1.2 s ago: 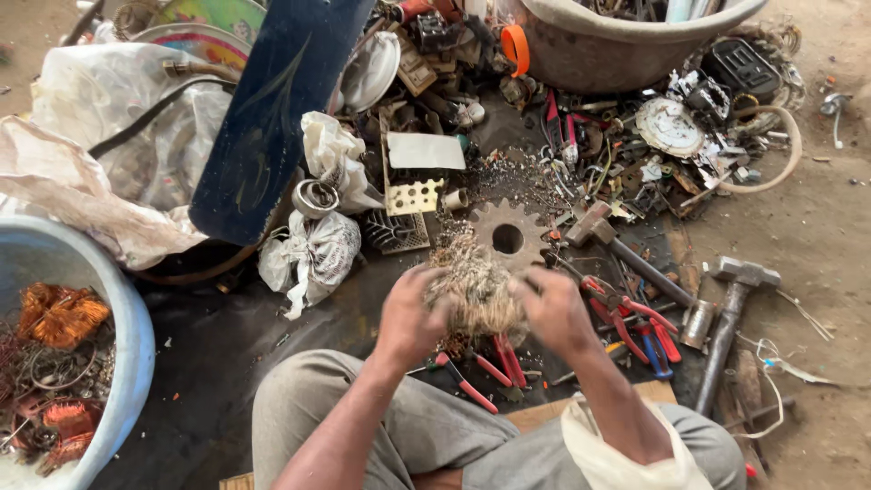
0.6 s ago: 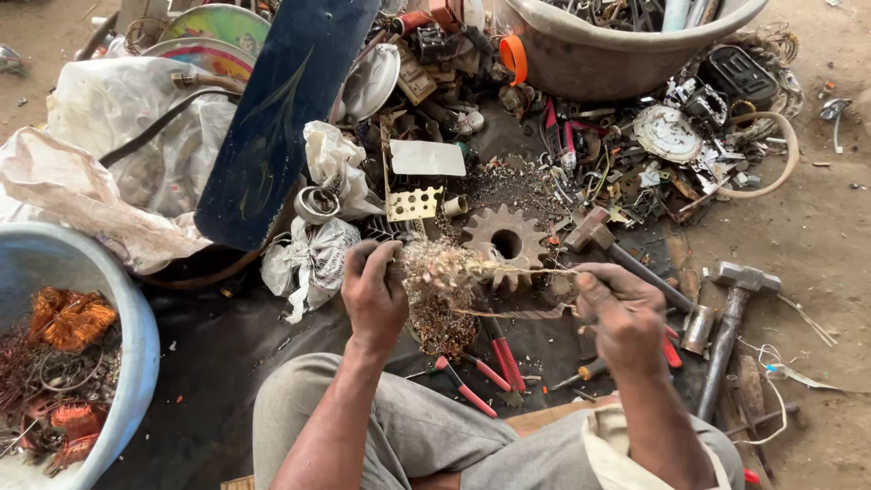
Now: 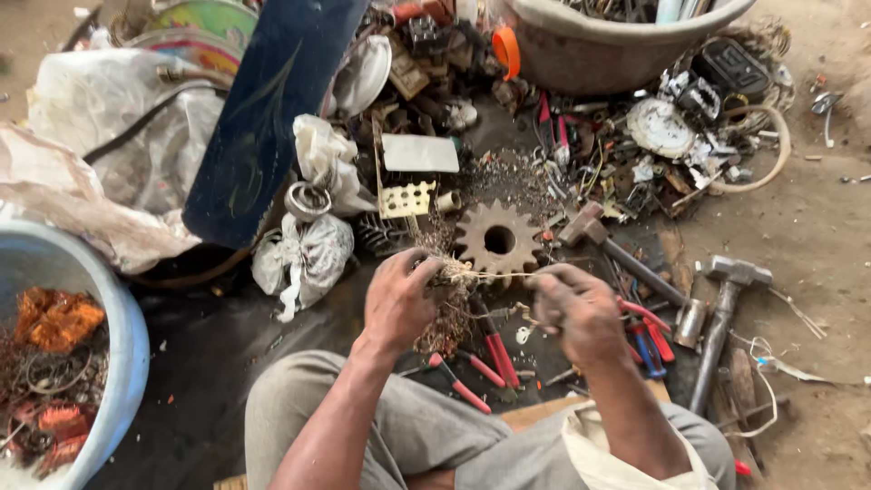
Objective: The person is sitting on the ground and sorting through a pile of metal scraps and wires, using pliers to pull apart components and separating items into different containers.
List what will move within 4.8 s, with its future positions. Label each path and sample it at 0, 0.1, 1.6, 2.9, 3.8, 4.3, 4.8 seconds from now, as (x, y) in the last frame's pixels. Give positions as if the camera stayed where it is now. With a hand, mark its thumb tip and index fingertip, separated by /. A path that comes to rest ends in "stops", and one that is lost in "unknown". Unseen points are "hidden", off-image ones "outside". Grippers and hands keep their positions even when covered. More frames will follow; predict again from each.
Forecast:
tangled wire bundle: (445, 299) (440, 300) (435, 282) (432, 302) (431, 287) (449, 304) (441, 302)
thin wire strand: (501, 275) (504, 265) (501, 290) (520, 259) (506, 307) (515, 288) (518, 290)
left hand: (446, 287)/(438, 263) (434, 271)/(426, 253) (474, 305)/(473, 291) (329, 239)/(318, 233) (471, 337)/(475, 295) (473, 303)/(456, 279) (466, 293)/(453, 278)
right hand: (541, 283)/(529, 290) (558, 271)/(544, 278) (537, 279)/(534, 269) (574, 259)/(580, 256) (539, 269)/(530, 272) (629, 238)/(619, 238) (619, 260)/(606, 257)

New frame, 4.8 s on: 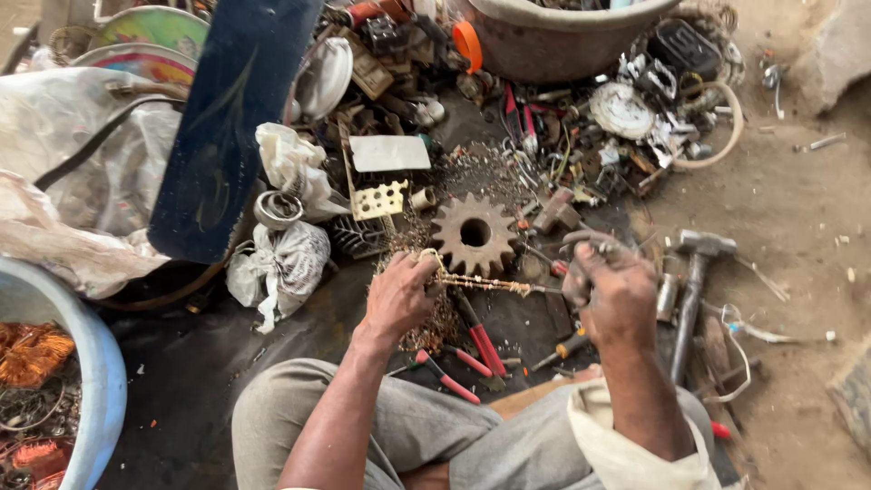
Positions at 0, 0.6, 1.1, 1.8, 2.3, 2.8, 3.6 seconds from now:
tangled wire bundle: (422, 302) (406, 280) stops
thin wire strand: (497, 284) (488, 287) (472, 286) (457, 302) (462, 304) (474, 293) (474, 286)
left hand: (446, 291)/(433, 277) (469, 304)/(469, 298) (449, 283)/(456, 280) (445, 284)/(453, 281) (450, 285)/(451, 289) (459, 292)/(458, 293) (459, 287)/(459, 271)
right hand: (591, 248)/(579, 246) (539, 236)/(527, 239) (504, 254)/(496, 250) (461, 290)/(454, 288) (465, 296)/(458, 296) (489, 302)/(484, 301) (494, 273)/(474, 267)

